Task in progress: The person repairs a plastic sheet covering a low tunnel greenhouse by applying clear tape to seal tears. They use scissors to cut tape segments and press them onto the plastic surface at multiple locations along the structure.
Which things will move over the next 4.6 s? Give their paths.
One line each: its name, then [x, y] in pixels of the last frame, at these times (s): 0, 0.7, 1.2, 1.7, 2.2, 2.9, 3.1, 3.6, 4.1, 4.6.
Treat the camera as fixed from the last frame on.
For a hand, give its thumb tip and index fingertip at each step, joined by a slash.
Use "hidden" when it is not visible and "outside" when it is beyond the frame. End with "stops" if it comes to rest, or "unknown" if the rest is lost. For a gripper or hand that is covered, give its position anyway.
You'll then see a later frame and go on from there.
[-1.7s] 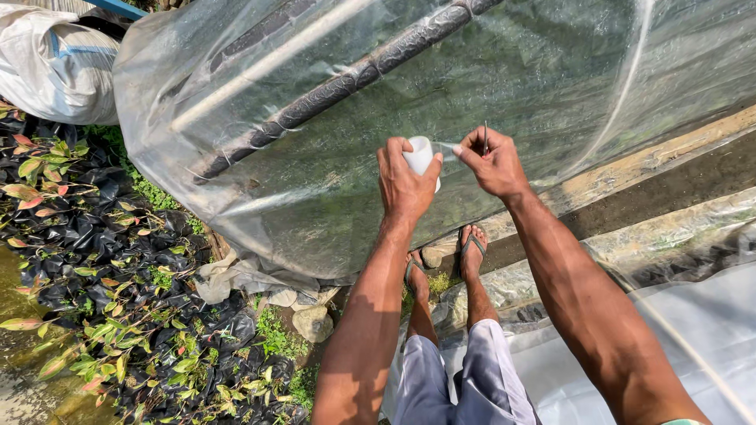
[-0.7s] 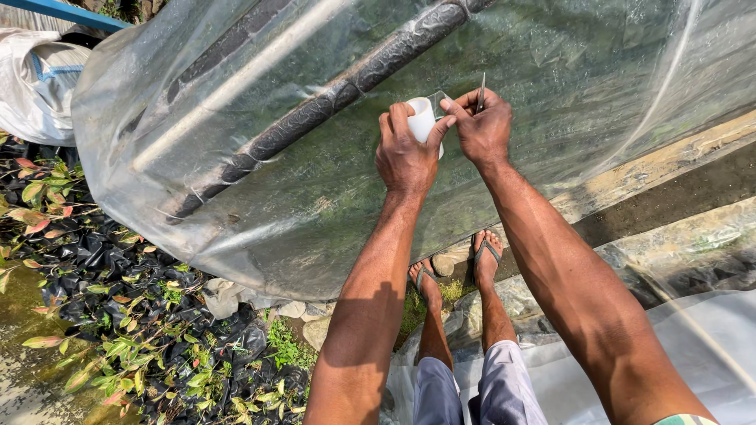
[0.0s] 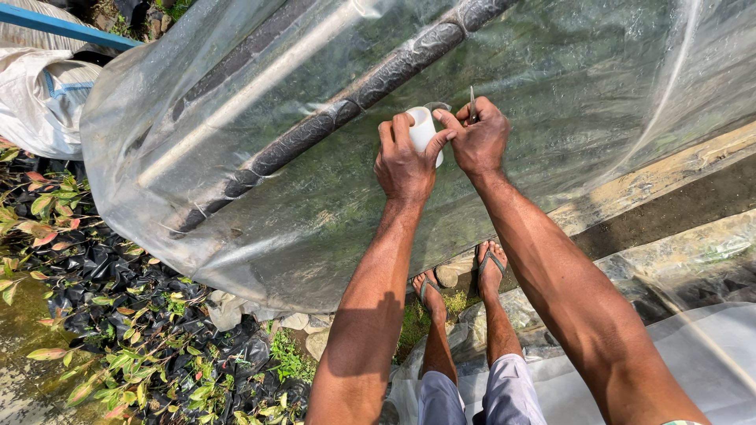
roll of clear tape: [423, 132] [428, 128] [421, 140] [416, 154] [412, 158] stops
pink-handled scissors: [472, 111] [471, 102] [485, 126] [460, 197] [441, 196] [434, 187] [432, 185] [430, 180] [432, 177] [431, 171]
left hand: [456, 135]/[410, 122] [446, 124]/[416, 123] [434, 135]/[410, 125] [424, 149]/[397, 122] [417, 151]/[404, 124] stops
right hand: [441, 110]/[464, 123] [434, 104]/[463, 112] [459, 131]/[469, 133] [449, 202]/[445, 176] [443, 212]/[432, 186] [440, 207]/[428, 197] [440, 203]/[427, 186] [437, 196]/[429, 181] [441, 193]/[432, 177] [437, 185]/[430, 168]

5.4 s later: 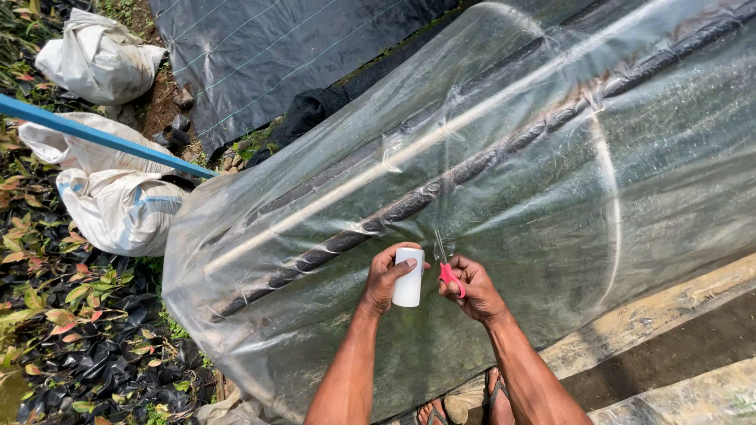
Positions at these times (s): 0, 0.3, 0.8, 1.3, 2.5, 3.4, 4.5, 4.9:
roll of clear tape: [408, 277] [400, 280] [402, 272] [406, 261] [408, 292] [400, 304] outside outside
pink-handled scissors: [445, 267] [474, 284] [474, 245] hidden hidden hidden outside outside
left hand: [413, 261]/[418, 247] [405, 266]/[406, 249] [413, 262]/[408, 245] [419, 258]/[409, 222] [420, 284]/[406, 245] [415, 294]/[404, 257] outside outside
right hand: [451, 285]/[445, 269] [466, 288]/[469, 270] [450, 231]/[468, 252] [444, 219]/[462, 238] [443, 226]/[469, 243] [459, 215]/[479, 227] outside outside

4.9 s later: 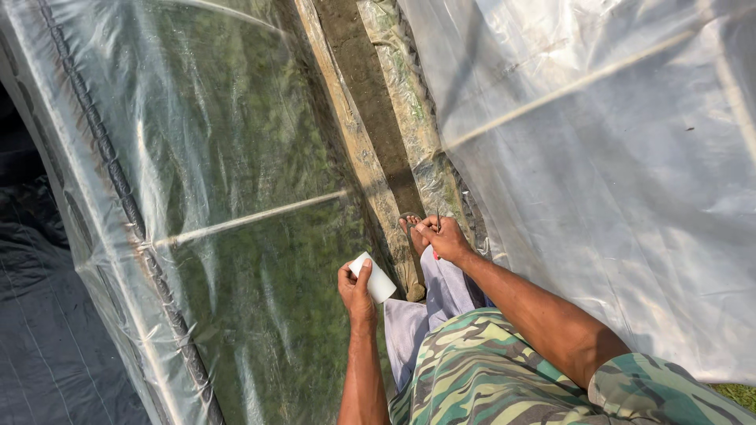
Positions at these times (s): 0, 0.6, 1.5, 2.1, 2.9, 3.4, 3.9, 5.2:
roll of clear tape: [373, 277] [360, 198] [276, 53] outside outside outside outside outside
pink-handled scissors: [437, 238] [445, 172] [359, 5] outside outside outside outside outside
left hand: [365, 262]/[358, 261] [354, 180]/[346, 181] [267, 32]/[265, 44] outside outside outside outside outside
right hand: [419, 226]/[419, 232] [423, 161]/[423, 165] [336, 2]/[341, 13] outside outside outside outside outside

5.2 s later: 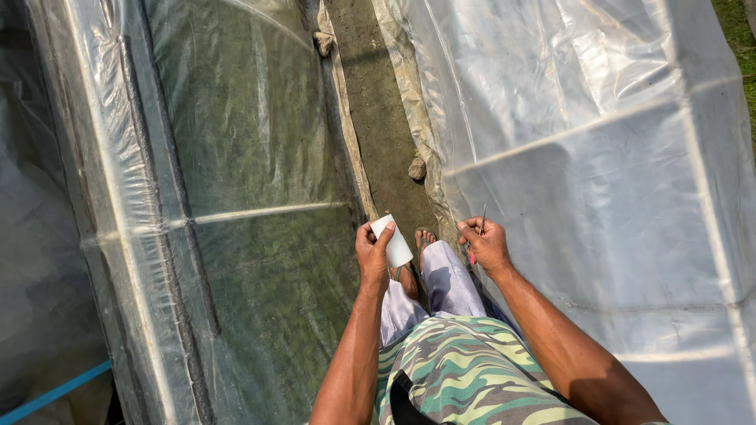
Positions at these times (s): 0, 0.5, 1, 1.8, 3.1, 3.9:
roll of clear tape: [392, 241] [379, 147] [357, 42] outside outside outside
pink-handled scissors: [481, 233] [461, 135] [449, 39] outside outside outside
left hand: [390, 225]/[381, 223] [376, 126]/[368, 132] [354, 21]/[347, 30] outside outside outside
right hand: [460, 225]/[460, 228] [440, 127]/[440, 133] [431, 32]/[430, 40] outside outside outside

